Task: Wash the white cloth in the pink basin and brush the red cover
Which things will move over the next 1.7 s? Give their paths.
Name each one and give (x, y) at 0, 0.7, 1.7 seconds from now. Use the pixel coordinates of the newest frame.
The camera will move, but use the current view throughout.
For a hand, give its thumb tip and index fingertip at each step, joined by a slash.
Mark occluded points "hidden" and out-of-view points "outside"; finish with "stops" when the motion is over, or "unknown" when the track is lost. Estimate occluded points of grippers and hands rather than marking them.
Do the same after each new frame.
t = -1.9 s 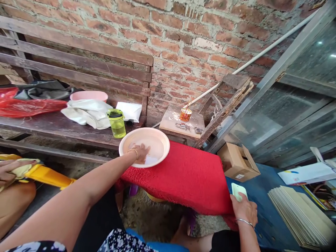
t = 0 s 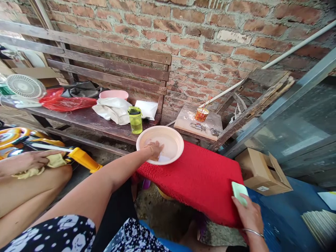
light green scrub brush: (240, 194) (183, 172) (215, 170)
right hand: (234, 196)/(238, 194) (184, 179)/(183, 173) (210, 174)/(214, 171)

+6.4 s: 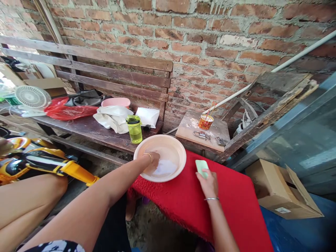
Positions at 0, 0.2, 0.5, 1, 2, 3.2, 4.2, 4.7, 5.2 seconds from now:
light green scrub brush: (203, 169) (190, 166) (226, 179) (253, 196) (272, 221) (263, 221) (224, 211) (220, 211) (232, 223)
right hand: (198, 173)/(201, 171) (186, 171)/(188, 168) (220, 182)/(223, 181) (242, 194)/(248, 198) (262, 217)/(269, 224) (255, 219)/(260, 224) (218, 216)/(223, 215) (215, 219)/(219, 216) (225, 228)/(229, 225)

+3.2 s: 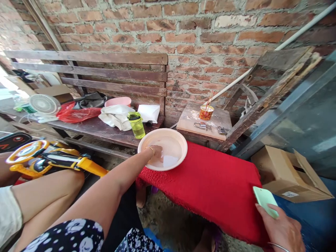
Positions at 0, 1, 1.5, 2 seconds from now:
light green scrub brush: (266, 202) (226, 195) (221, 194) (233, 204)
right hand: (257, 201)/(263, 205) (220, 199)/(225, 198) (216, 201)/(221, 199) (227, 208)/(231, 207)

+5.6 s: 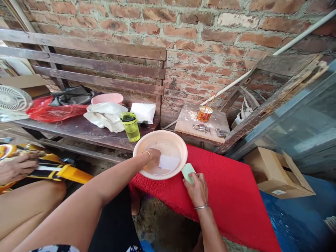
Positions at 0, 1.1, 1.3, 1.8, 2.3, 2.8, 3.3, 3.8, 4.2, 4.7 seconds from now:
light green scrub brush: (189, 174) (189, 180) (221, 186) (201, 180) (199, 182) (212, 183) (235, 191) (235, 192) (198, 175) (198, 170)
right hand: (186, 179)/(188, 177) (188, 185)/(189, 183) (215, 188)/(218, 188) (199, 186)/(201, 184) (200, 186)/(201, 185) (209, 188)/(211, 188) (226, 191)/(228, 193) (227, 190)/(229, 192) (197, 181)/(198, 179) (195, 174)/(197, 173)

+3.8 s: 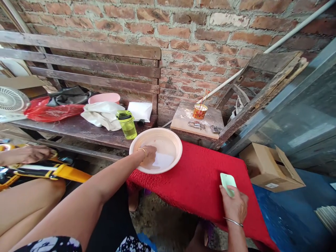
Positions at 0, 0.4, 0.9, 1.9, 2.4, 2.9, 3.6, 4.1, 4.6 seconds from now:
light green scrub brush: (228, 184) (193, 169) (193, 165) (196, 157) (192, 150) (244, 166) (202, 161) (192, 153) (248, 170)
right hand: (220, 183)/(223, 185) (191, 175)/(193, 174) (191, 169)/(192, 168) (195, 161)/(198, 159) (191, 154)/(193, 153) (234, 165)/(238, 168) (196, 165)/(200, 164) (189, 158)/(191, 156) (241, 169)/(245, 172)

